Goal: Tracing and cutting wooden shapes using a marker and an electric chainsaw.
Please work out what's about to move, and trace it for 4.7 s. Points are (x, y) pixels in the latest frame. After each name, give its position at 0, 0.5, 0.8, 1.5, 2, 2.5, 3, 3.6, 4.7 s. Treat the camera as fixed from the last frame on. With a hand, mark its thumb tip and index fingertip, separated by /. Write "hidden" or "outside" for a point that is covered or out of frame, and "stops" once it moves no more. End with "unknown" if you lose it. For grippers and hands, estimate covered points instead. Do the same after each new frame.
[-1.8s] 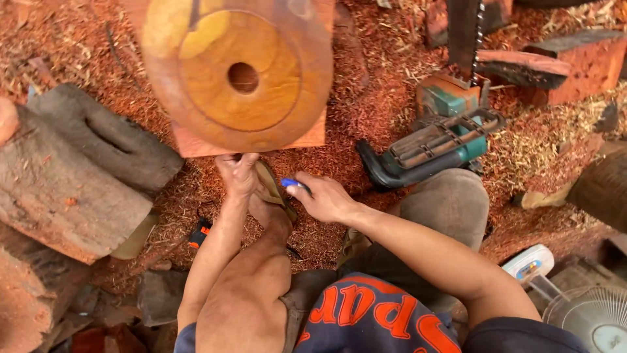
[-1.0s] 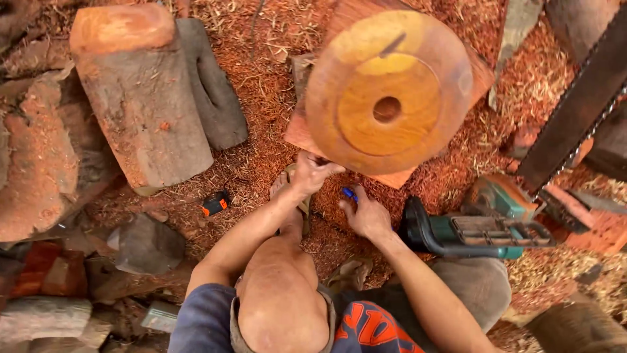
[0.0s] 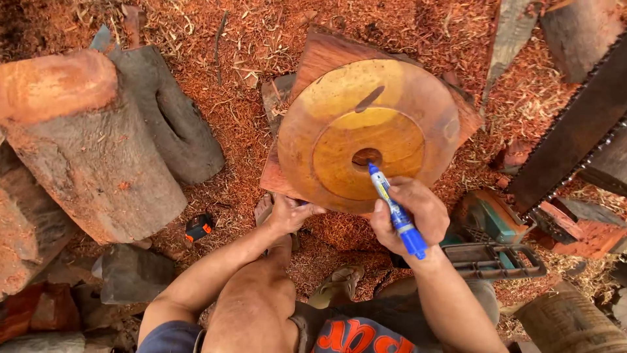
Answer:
blue marker: (396, 211) (389, 199) (388, 198) (390, 199) (491, 178) (416, 97) (422, 103) (265, 222) (292, 233)
round wooden disc with center hole: (368, 135) (368, 135) (368, 135) (368, 135) (368, 135) (338, 133) (341, 136) (349, 130) (349, 130)
square reddish wood slab: (362, 126) (365, 128) (365, 128) (365, 128) (347, 124) (343, 116) (341, 123) (324, 100) (339, 97)
left hand: (321, 209)/(317, 186) (317, 209)/(315, 192) (323, 215)/(308, 190) (323, 214)/(314, 189) (310, 208)/(300, 182) (303, 201)/(303, 189) (302, 200)/(304, 189) (318, 205)/(318, 200) (326, 200)/(326, 199)
right hand: (382, 196)/(394, 187) (376, 184)/(385, 181) (374, 182)/(384, 178) (375, 185)/(384, 182) (475, 177)/(499, 150) (368, 119)/(404, 85) (377, 118)/(410, 90) (258, 225)/(262, 209) (288, 231)/(285, 224)

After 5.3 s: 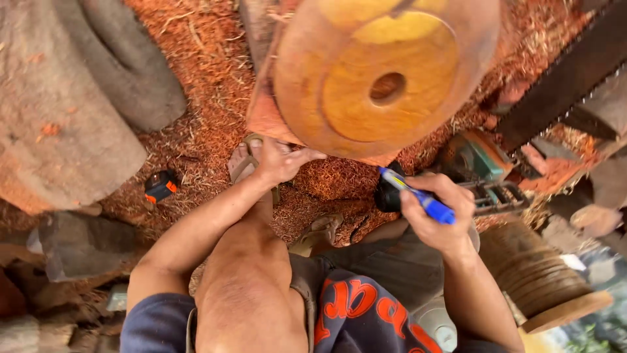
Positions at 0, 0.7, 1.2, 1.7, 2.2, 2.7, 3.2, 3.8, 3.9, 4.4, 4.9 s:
blue marker: (416, 195) (429, 187) (458, 179) (455, 180) (569, 78) (501, 112) (508, 150) (603, 11) outside outside outside
square reddish wood slab: (372, 78) (385, 87) (389, 78) (370, 73) (351, 55) (370, 58) (380, 58) (368, 57) (360, 59) (331, 36) (349, 33)
left hand: (309, 146)/(304, 117) (290, 142)/(297, 133) (304, 158)/(283, 118) (293, 163)/(269, 125) (288, 155)/(284, 140) (293, 155)/(280, 124) (299, 151)/(293, 129) (309, 148)/(305, 134) (314, 148)/(304, 130) (317, 133)/(301, 143) (318, 136)/(317, 131)
right hand: (409, 187)/(415, 177) (416, 183)/(424, 174) (444, 165)/(453, 164) (446, 168)/(451, 174) (549, 68)/(579, 56) (483, 109)/(504, 101) (493, 139)/(508, 139) outside outside outside outside

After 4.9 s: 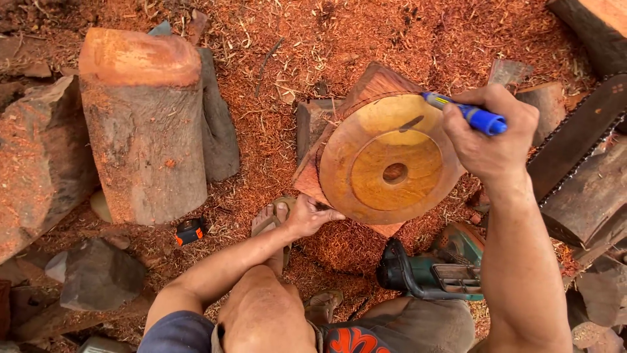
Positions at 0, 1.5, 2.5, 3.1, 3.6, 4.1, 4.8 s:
blue marker: (465, 112) (286, 164) (553, 134) (489, 201) (467, 178) outside hidden
round wooden disc with center hole: (391, 159) (156, 254) (200, 257) stops
square reddish wood slab: (382, 147) (457, 162) (438, 150) (426, 190) (402, 161) (501, 224) (486, 195)
left hand: (340, 214)/(338, 212) (127, 266)/(112, 259) (393, 206)/(384, 201) (389, 241)/(372, 239) (377, 204)/(345, 141) (428, 258)/(445, 282) (428, 230)/(453, 250)
right hand: (452, 107)/(458, 106) (252, 230)/(263, 176) (523, 126)/(552, 118) (473, 189)/(481, 186) (458, 163)/(467, 161) outside unknown

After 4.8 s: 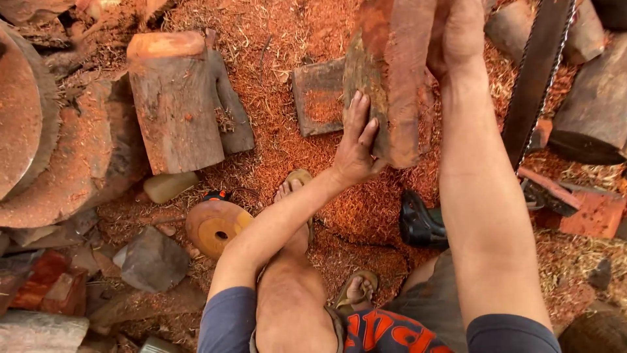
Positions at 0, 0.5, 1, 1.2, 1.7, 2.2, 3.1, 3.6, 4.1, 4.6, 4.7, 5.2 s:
blue marker: hidden hidden hidden (475, 52) (467, 133) (466, 128) (541, 162) (610, 163) (587, 158) (516, 152) (504, 157) (378, 188)
square reddish wood slab: (390, 78) (384, 80) (385, 87) (387, 88) (383, 96) (382, 96) (405, 96) (395, 99) (341, 116) (359, 121) (360, 123) (370, 115)
left hand: (392, 149)/(374, 120) (383, 145)/(371, 115) (382, 147)/(370, 119) (382, 148)/(372, 120) (390, 156)/(371, 124) (394, 162)/(369, 126) (406, 170)/(353, 94) (368, 113)/(360, 53) (323, 144)/(308, 129) (329, 140)/(315, 131) (322, 142)/(313, 131) (358, 212)/(358, 216)

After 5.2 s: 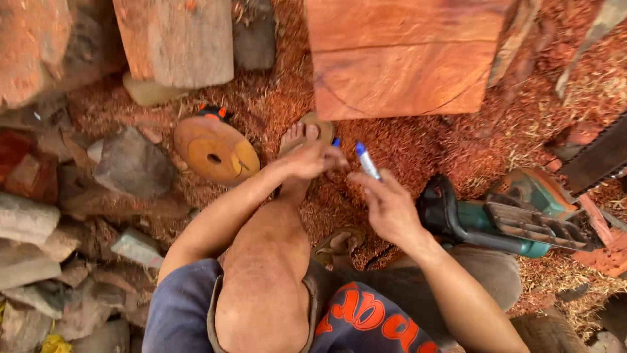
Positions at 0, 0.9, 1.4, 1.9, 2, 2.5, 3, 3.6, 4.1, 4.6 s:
blue marker: (368, 165) (375, 176) (375, 195) (350, 201) (349, 197) (202, 87) stops
blue marker cap: (336, 143) (325, 161) (345, 184) hidden hidden hidden hidden hidden hidden hidden
square reddish wood slab: (402, 51) (402, 51) (402, 51) (402, 51) (402, 51) (402, 51) (413, 16) (439, 11) (451, 12) (408, 10)
left hand: (341, 168)/(341, 170) (335, 172)/(331, 160) (350, 195)/(354, 187) (356, 216)/(343, 201) (347, 211)/(336, 196) (277, 90)/(270, 71) outside outside outside outside
right hand: (373, 192)/(362, 174) (390, 180)/(394, 160) (378, 207)/(380, 189) (352, 206)/(350, 202) (351, 202)/(351, 194) (432, 153)/(439, 138) (500, 106)/(491, 97) (521, 98)/(526, 86) (523, 94)/(530, 81) (508, 23)/(526, 7)

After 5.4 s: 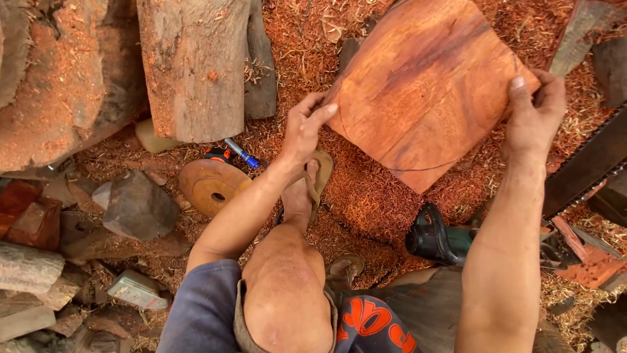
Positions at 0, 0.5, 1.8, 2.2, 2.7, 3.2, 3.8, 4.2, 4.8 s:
square reddish wood slab: (429, 90) (463, 96) (455, 98) stops
split log with gray bark and orange cut end: (201, 67) (201, 67) (201, 67) (230, 88) (343, 219) (569, 330) (601, 313) outside (609, 277)
teal electric chainsaw: (453, 240) (453, 240) (453, 240) (453, 240) (453, 240) (453, 240) (453, 240) (532, 226) (444, 230)
left hand: (333, 110)/(336, 101) (364, 92)/(363, 75) (158, 130)/(204, 147) (202, 168)/(225, 154) (266, 290)/(269, 253) (447, 302)/(453, 297) (508, 263)/(518, 237) (530, 221)/(486, 200) (431, 266)/(396, 236)
right hand: (516, 82)/(527, 74) (517, 181)/(558, 160) (362, 181)/(346, 166) (251, 31)/(257, 27) (450, 243)/(422, 235) outside (571, 320)/(533, 305) (572, 308)/(555, 303) (460, 233)/(471, 231)

